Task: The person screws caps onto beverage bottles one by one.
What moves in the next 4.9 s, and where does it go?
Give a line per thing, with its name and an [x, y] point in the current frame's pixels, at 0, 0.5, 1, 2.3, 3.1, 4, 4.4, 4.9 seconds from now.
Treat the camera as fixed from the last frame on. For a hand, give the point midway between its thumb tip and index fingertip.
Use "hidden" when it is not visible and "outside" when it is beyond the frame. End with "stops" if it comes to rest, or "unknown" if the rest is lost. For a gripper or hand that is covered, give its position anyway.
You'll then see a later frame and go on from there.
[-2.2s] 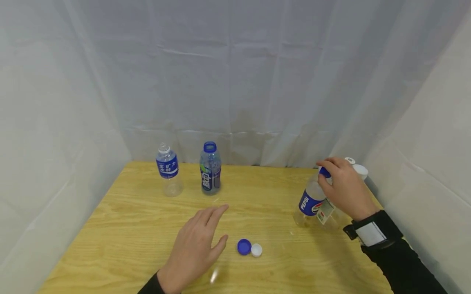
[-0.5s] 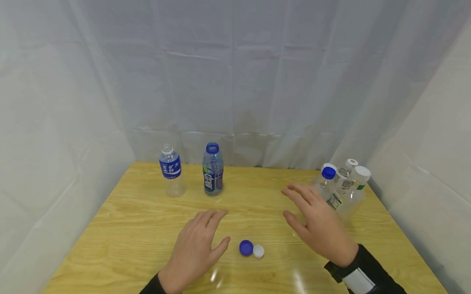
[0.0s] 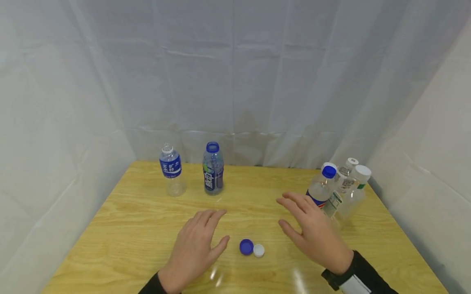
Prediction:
left hand: [222, 221] [221, 220] [219, 216] [178, 182] [166, 170] stops
right hand: [271, 208] [266, 217] [263, 225] [253, 241] [252, 244] stops

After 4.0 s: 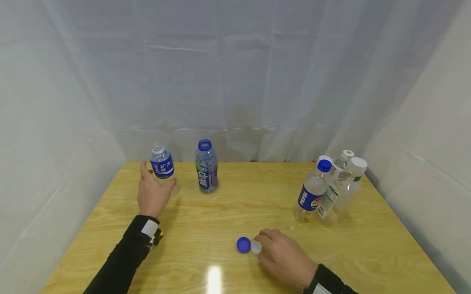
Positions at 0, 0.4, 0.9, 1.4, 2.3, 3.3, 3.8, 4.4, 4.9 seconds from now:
clear Pocari Sweat bottle with blue label: [164, 171] [164, 170] [165, 171] [164, 171] [168, 173] [187, 190] [199, 200] [205, 210] [208, 212]
left hand: [156, 169] [157, 169] [159, 170] [160, 172] [165, 172] [185, 185] [197, 196] [202, 205] [204, 209]

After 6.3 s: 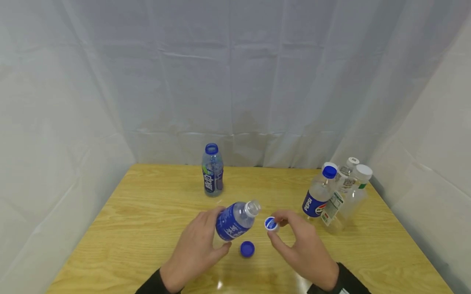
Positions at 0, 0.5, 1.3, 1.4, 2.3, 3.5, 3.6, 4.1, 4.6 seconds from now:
clear Pocari Sweat bottle with blue label: [230, 225] [234, 230] [236, 232] [235, 233] [236, 236] [240, 241] [240, 241] [238, 239] [241, 241]
white bottle cap with blue logo: [272, 224] [273, 214] [269, 221] [268, 223] [270, 227] [276, 234] [276, 233] [274, 232] [277, 234]
left hand: [222, 223] [225, 228] [226, 230] [226, 230] [226, 233] [231, 237] stops
right hand: [263, 222] [265, 211] [260, 219] [259, 221] [259, 223] [266, 232] [268, 233] [262, 229] [267, 234]

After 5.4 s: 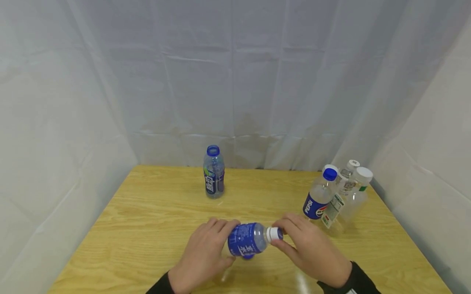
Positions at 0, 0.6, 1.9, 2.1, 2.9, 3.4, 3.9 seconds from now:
clear Pocari Sweat bottle with blue label: [241, 240] [242, 239] [242, 239] [243, 238] [245, 235] [258, 232] [279, 223]
white bottle cap with blue logo: [276, 234] [278, 230] [278, 231] [278, 228] [278, 224] [291, 217] [314, 207]
left hand: [232, 237] [236, 235] [236, 236] [236, 235] [237, 233] [245, 231] [241, 230]
right hand: [264, 232] [268, 228] [268, 228] [268, 227] [267, 221] [280, 213] [300, 203]

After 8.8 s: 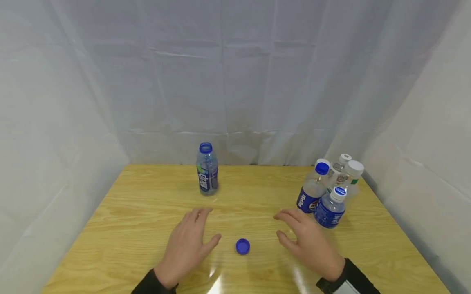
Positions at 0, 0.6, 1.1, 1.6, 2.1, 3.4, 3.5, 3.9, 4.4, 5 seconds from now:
blue-tinted Mizone bottle: [207, 170] [207, 170] [207, 170] [207, 170] [207, 170] [207, 170] [206, 170] [205, 173] [203, 183] [203, 193]
left hand: [211, 219] [205, 205] [202, 191] [197, 179] [198, 174] [201, 170] [200, 170] [199, 173] [199, 184] [198, 195]
right hand: [268, 223] [258, 232] [251, 238] [246, 243] [244, 243] [246, 242] stops

